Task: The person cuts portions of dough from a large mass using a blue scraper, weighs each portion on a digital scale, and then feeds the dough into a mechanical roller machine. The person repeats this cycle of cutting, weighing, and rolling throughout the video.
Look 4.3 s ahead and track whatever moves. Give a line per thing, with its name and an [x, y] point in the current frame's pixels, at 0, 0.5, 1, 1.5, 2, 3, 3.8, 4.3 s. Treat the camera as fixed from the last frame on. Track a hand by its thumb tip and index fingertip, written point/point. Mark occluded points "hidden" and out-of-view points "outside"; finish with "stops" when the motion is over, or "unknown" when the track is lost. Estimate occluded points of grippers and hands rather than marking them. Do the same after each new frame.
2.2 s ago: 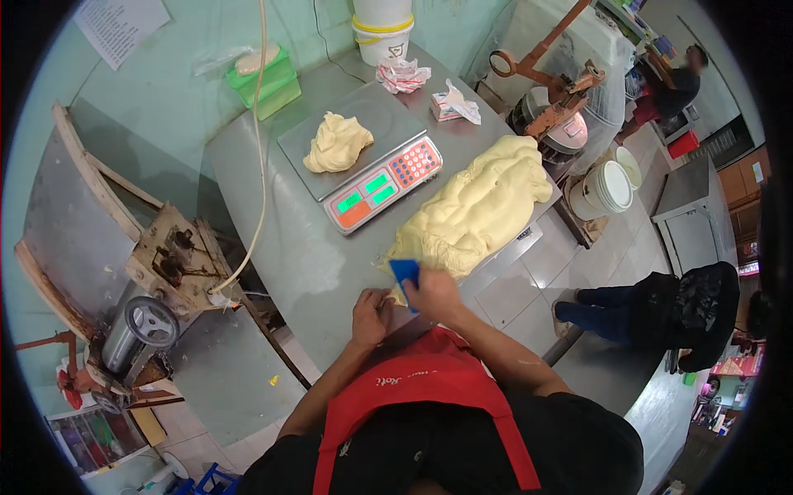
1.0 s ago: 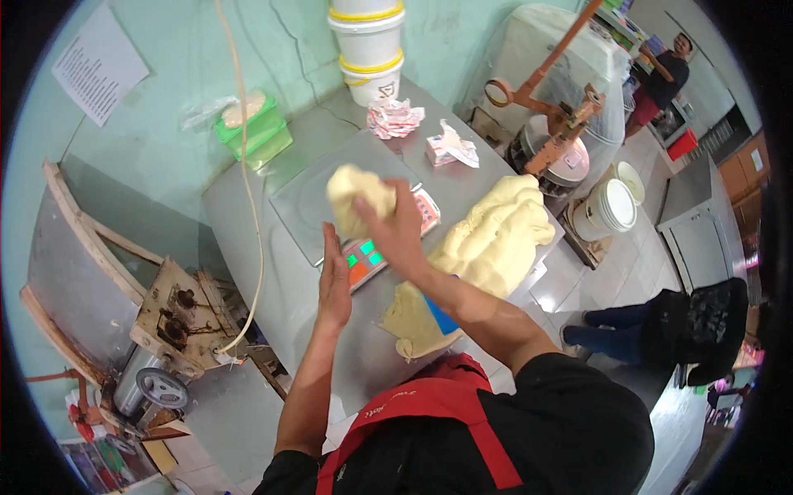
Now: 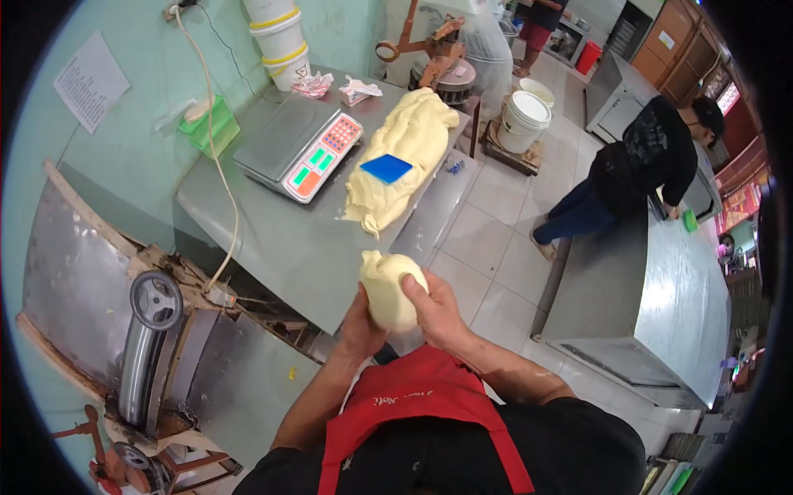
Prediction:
yellow dough portion: [392, 290] [431, 353] [391, 410] [276, 428] [227, 387] [169, 328] [271, 417] [363, 415]
left hand: [357, 281]/[381, 267] [408, 373]/[409, 343] [369, 434]/[381, 419] [236, 455]/[246, 438] [190, 429]/[202, 409] [176, 384]/[177, 366] [232, 439]/[247, 422] [288, 474]/[288, 436]
right hand: [404, 277]/[391, 272] [455, 347]/[451, 340] [394, 437]/[410, 397] [253, 458]/[262, 430] [165, 414]/[169, 404] [204, 332]/[204, 332] [254, 481]/[248, 466] [338, 484]/[327, 458]

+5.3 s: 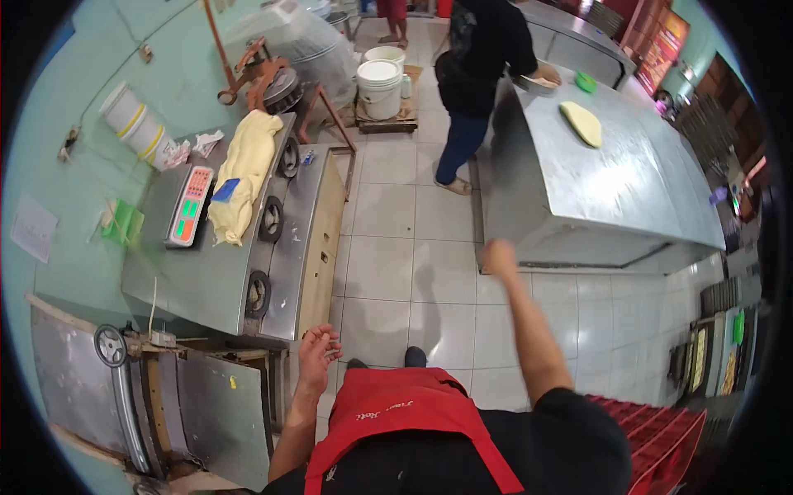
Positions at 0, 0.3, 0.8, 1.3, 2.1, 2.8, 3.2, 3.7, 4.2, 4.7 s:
blue dough scraper: [226, 191] [226, 191] [225, 201] [248, 172] [225, 205] [216, 262] [216, 204] [219, 214] [212, 234] [148, 220]
yellow dough portion: hidden hidden hidden hidden hidden [198, 294] [158, 217] stops
left hand: [321, 336]/[326, 329] [278, 315]/[283, 308] [224, 277]/[221, 274] [249, 209]/[243, 191] [243, 240]/[224, 240] [196, 293]/[186, 301] [161, 218]/[144, 221] [241, 250]/[222, 248] [232, 259]/[227, 258] [162, 245]/[155, 244]
right hand: [488, 245]/[491, 243] [330, 322]/[328, 314] [224, 205]/[232, 187] [250, 173]/[248, 160] [236, 206]/[231, 196] [211, 262]/[218, 261] [216, 203]/[221, 199] [220, 216]/[225, 207] [218, 237]/[218, 225] [158, 223]/[158, 214]

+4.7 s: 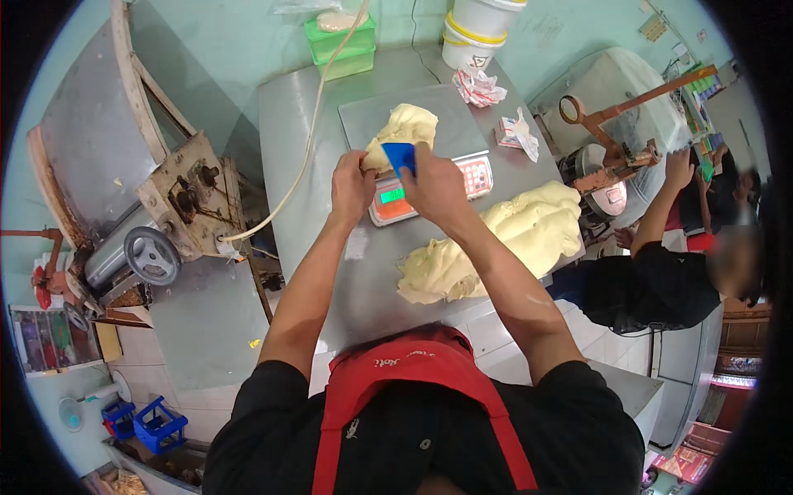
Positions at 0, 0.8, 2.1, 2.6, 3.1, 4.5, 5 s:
blue dough scraper: [400, 158] [461, 260] [470, 263] stops
yellow dough portion: [401, 135] [401, 137] [401, 143] [405, 138] [405, 138] [427, 281] [409, 408]
left hand: [370, 168]/[366, 154] [409, 283]/[417, 259] [421, 149]/[424, 114] [385, 153]/[367, 118] [368, 218]/[359, 198] [404, 248]/[434, 251] [386, 366]/[424, 362]
right hand: [403, 172]/[417, 162] [459, 260]/[481, 236] [424, 147]/[432, 144] [428, 291]/[432, 270] [432, 162]/[445, 126] [436, 272]/[448, 243] [439, 407]/[434, 381]

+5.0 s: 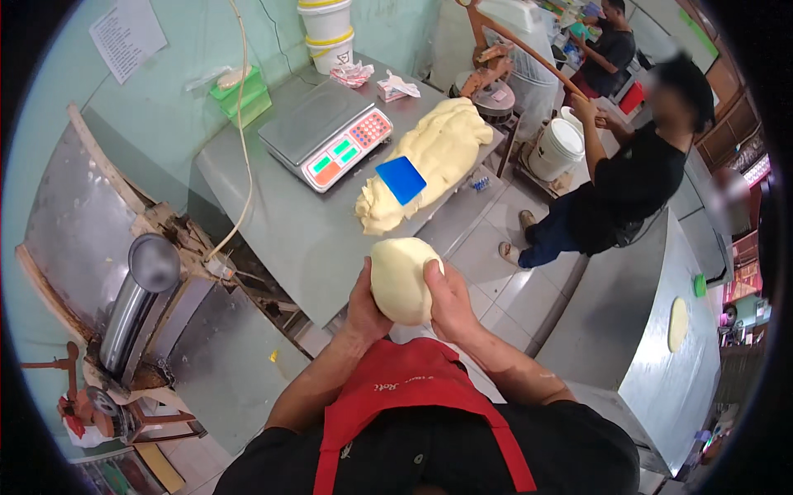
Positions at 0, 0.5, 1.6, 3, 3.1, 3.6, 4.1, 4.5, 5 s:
yellow dough portion: [405, 280] [451, 348] [232, 430] [195, 351] [207, 352] [250, 389] [326, 437] [417, 450] [668, 388]
left hand: [366, 259]/[401, 250] [415, 366]/[414, 333] [198, 435]/[211, 422] [169, 351]/[174, 339] [176, 359]/[182, 347] [216, 404]/[233, 392] [273, 483]/[263, 445] [418, 448]/[425, 439] [485, 404]/[487, 398]
right hand: [426, 258]/[414, 253] [460, 344]/[463, 330] [213, 433]/[226, 417] [185, 281]/[174, 291] [196, 291]/[190, 303] [219, 430]/[214, 407] [312, 473]/[304, 448] outside/[444, 483] [621, 429]/[620, 428]

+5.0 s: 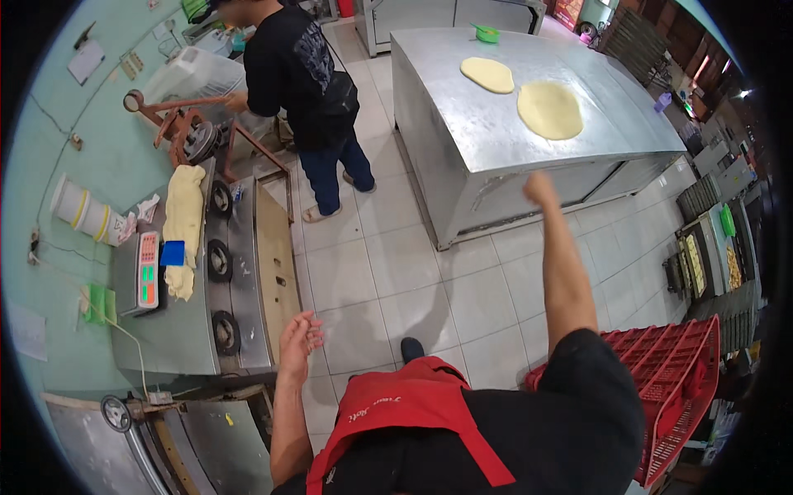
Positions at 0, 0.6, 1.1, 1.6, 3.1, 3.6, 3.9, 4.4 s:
blue dough scraper: [174, 252] [174, 252] [170, 268] [164, 262] [161, 298] [180, 242] [175, 236] [173, 253]
yellow dough portion: hidden hidden hidden [184, 291] [146, 339] [116, 294] stops
left hand: [301, 320]/[310, 314] [227, 324]/[234, 317] [177, 326]/[180, 325] [179, 269]/[171, 273] [144, 329]/[132, 352] [126, 285]/[105, 291] [199, 264]/[184, 259] [190, 271]/[183, 269]
right hand: [526, 185]/[525, 185] [278, 310]/[277, 300] [173, 272]/[173, 252] [166, 261]/[166, 256] [161, 298]/[164, 298] [181, 241]/[184, 241] [176, 235]/[178, 235] [176, 254]/[176, 248]

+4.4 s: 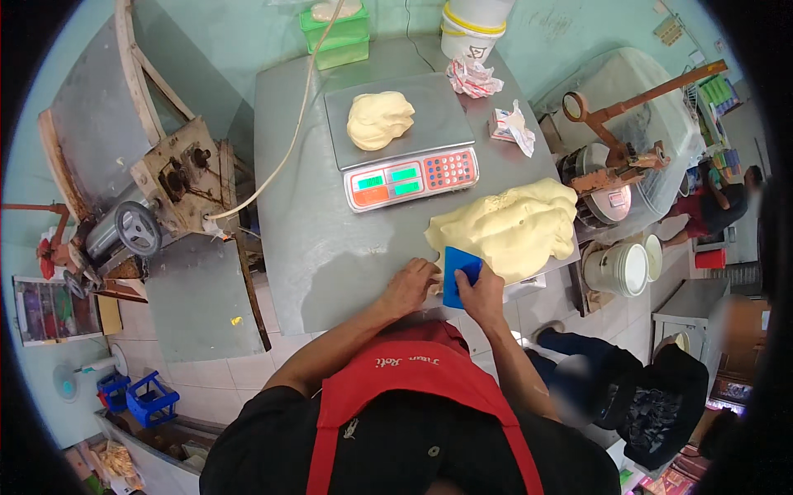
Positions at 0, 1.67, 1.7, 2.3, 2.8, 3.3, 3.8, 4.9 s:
blue dough scraper: [460, 276] [474, 249] stops
yellow dough portion: [379, 120] [379, 120] [379, 120] [379, 120] [381, 123] [377, 122] [373, 121] [406, 205]
left hand: [433, 284]/[437, 272] [408, 262]/[404, 227] [401, 259]/[395, 225] [368, 213]/[357, 184] [408, 136]/[403, 111] [351, 148]/[333, 128] [346, 193]/[336, 176] [377, 181]/[408, 174]
right hand: [459, 272]/[469, 264] [478, 234]/[501, 205] [475, 231]/[497, 202] [418, 127]/[425, 104] [406, 154]/[418, 155] [500, 221]/[515, 209] [385, 131]/[395, 99] [404, 195]/[417, 194]

